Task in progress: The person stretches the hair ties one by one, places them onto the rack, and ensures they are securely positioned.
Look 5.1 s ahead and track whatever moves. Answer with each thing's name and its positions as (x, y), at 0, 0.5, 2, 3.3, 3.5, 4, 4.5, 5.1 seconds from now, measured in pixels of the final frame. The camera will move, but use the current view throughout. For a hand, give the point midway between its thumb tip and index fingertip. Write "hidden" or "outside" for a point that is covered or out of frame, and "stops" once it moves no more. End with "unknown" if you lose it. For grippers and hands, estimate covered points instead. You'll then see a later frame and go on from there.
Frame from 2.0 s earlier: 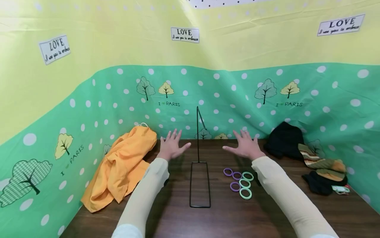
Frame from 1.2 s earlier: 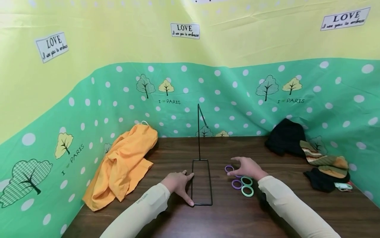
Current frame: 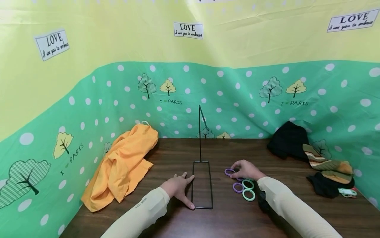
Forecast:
purple hair tie: (229, 172) (229, 172) (214, 136) (203, 117) stops
right hand: (237, 175) (237, 174) (224, 137) (225, 127) (231, 131) (250, 149) (260, 160) (261, 170)

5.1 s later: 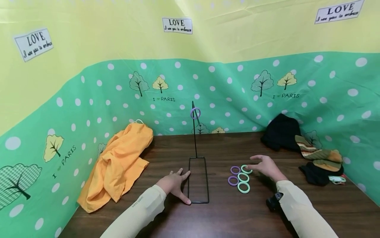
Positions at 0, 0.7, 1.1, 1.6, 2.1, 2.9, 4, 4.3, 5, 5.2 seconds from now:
mint green hair tie: (246, 169) (247, 169) (247, 169) (242, 158) (226, 147) (203, 128) (195, 113) stops
right hand: (255, 163) (253, 171) (253, 172) (249, 161) (234, 150) (210, 130) (216, 127) (224, 133) (239, 147) (242, 153)

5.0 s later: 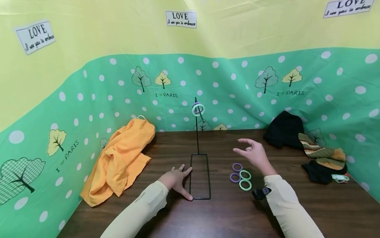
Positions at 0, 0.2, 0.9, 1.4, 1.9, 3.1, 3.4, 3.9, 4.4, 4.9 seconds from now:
purple hair tie: (237, 167) (237, 167) (237, 167) (237, 167) (238, 167) (220, 141) (215, 137) (203, 121) (199, 111) (198, 110)
right hand: (242, 145) (245, 151) (244, 165) (244, 170) (245, 169) (227, 144) (221, 140) (209, 122) (205, 113) (212, 119)

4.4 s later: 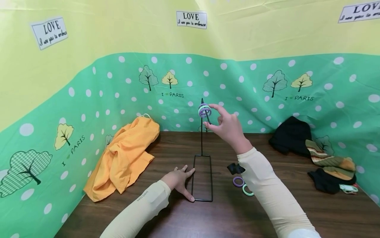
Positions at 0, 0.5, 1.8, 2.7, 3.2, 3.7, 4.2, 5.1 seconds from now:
purple hair tie: (239, 181) (239, 181) (239, 181) (239, 181) (239, 181) (239, 181) (239, 181) (235, 169)
right hand: (212, 115) (219, 121) (247, 147) (246, 169) (246, 184) (247, 184) (245, 184) (243, 172)

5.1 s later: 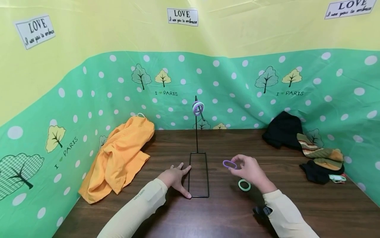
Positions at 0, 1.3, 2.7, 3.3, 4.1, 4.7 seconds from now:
purple hair tie: (230, 165) (202, 113) (199, 109) stops
right hand: (238, 167) (210, 115) (245, 148) (250, 161) (251, 174) (252, 176)

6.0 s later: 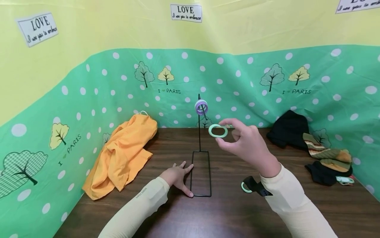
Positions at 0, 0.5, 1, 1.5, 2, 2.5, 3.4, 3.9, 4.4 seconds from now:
mint green hair tie: (218, 131) (204, 113) (202, 109) stops
right hand: (226, 134) (213, 115) (221, 119) (234, 130) (242, 144) (249, 156) (254, 183) (253, 186) (255, 187)

